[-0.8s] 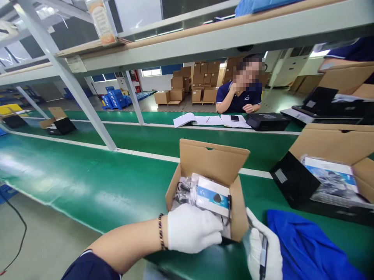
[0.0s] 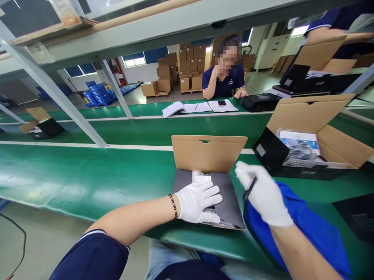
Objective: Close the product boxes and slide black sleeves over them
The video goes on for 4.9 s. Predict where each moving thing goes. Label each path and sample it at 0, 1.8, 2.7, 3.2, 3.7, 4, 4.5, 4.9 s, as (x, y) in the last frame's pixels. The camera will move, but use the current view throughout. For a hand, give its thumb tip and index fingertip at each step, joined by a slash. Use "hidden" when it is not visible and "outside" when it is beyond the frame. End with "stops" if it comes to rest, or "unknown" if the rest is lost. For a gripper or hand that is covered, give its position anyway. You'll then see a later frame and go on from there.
black product box: (209, 191) (208, 197) (207, 195) (201, 185) (238, 183) stops
blue cloth: (304, 233) (304, 233) (304, 233) (304, 233) (288, 253) (259, 257) (135, 212) (77, 193)
black pen: (250, 188) (212, 235) (243, 230) (261, 215) (300, 259) outside (290, 203) (284, 139)
left hand: (218, 221)/(220, 198) (194, 181)/(191, 177) (173, 165)/(181, 164) (178, 165)/(171, 150) (242, 229)/(236, 188) outside/(273, 250) (136, 194)/(141, 177) (152, 173)/(147, 159)
right hand: (235, 168)/(238, 163) (207, 223)/(205, 216) (225, 224)/(244, 221) (243, 204)/(257, 196) (285, 239)/(295, 250) (275, 261)/(264, 255) unknown

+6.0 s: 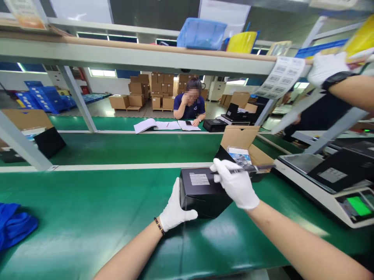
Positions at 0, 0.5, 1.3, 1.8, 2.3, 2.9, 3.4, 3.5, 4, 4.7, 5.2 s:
black product box: (205, 191) (310, 193) (310, 193) (310, 193) (310, 193) (310, 193) (310, 193) (310, 193) (310, 193) (310, 193) hidden
black pen: (248, 168) (211, 187) (180, 202) (179, 203) (180, 203) (180, 203) (179, 203) (179, 204) (180, 203) (181, 201) (185, 195)
left hand: (196, 214)/(177, 178) (263, 243)/(245, 215) (169, 194)/(174, 192) (176, 195)/(176, 193) (175, 195)/(177, 193) (177, 195)/(180, 193) (177, 194)/(179, 194) (177, 194)/(178, 193) (177, 195)/(179, 194) (177, 193)/(182, 195) (174, 180)/(169, 173)

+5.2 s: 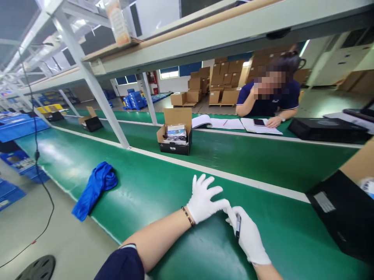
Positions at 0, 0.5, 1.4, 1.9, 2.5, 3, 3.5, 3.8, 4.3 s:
black product box: (175, 136) (186, 136) (237, 252) (232, 237) (233, 250) (236, 243) (247, 259) (241, 259) (239, 247)
black pen: (238, 226) (239, 224) hidden hidden (346, 273) outside outside outside outside
left hand: (224, 198)/(218, 186) (188, 147)/(186, 143) (280, 277)/(257, 223) (263, 267)/(248, 217) (186, 196)/(195, 180) outside/(250, 237) (262, 278)/(263, 248) outside/(232, 250) (205, 259)/(204, 230)

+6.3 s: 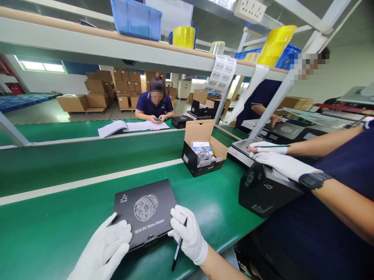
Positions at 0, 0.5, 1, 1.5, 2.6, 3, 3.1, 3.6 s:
black pen: (179, 245) (181, 240) (182, 237) (182, 238) (269, 195) (172, 266) (162, 260) (155, 257)
right hand: (174, 228)/(171, 221) (172, 231)/(172, 220) (172, 231)/(173, 219) (172, 231)/(172, 219) (256, 175)/(262, 170) (162, 246)/(160, 238) (157, 243)/(149, 240) (153, 234)/(145, 235)

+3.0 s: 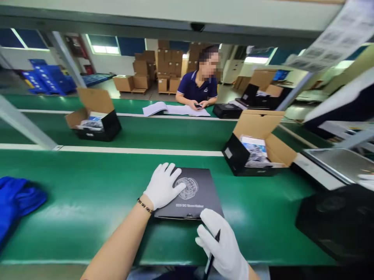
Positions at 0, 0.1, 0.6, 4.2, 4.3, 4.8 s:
black product box: (188, 194) (187, 193) (185, 194) (219, 196) stops
black product box: (95, 121) (95, 121) (95, 121) (167, 121) (169, 120) (154, 158)
black pen: (212, 255) (200, 244) (193, 238) hidden (281, 156) (261, 166)
left hand: (184, 184)/(180, 171) (184, 184)/(180, 170) (184, 184)/(179, 171) (172, 134)/(170, 131) (174, 133)/(171, 130) (153, 176)/(153, 180)
right hand: (201, 232)/(201, 225) (194, 226)/(189, 221) (191, 216)/(185, 215) unknown

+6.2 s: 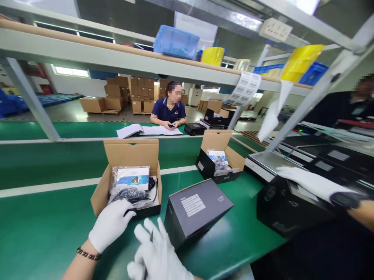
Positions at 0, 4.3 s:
black product box: (130, 187) (154, 215)
left hand: (133, 208)/(132, 212) (161, 207)/(162, 192)
right hand: (127, 266)/(133, 260) (191, 197)/(185, 198)

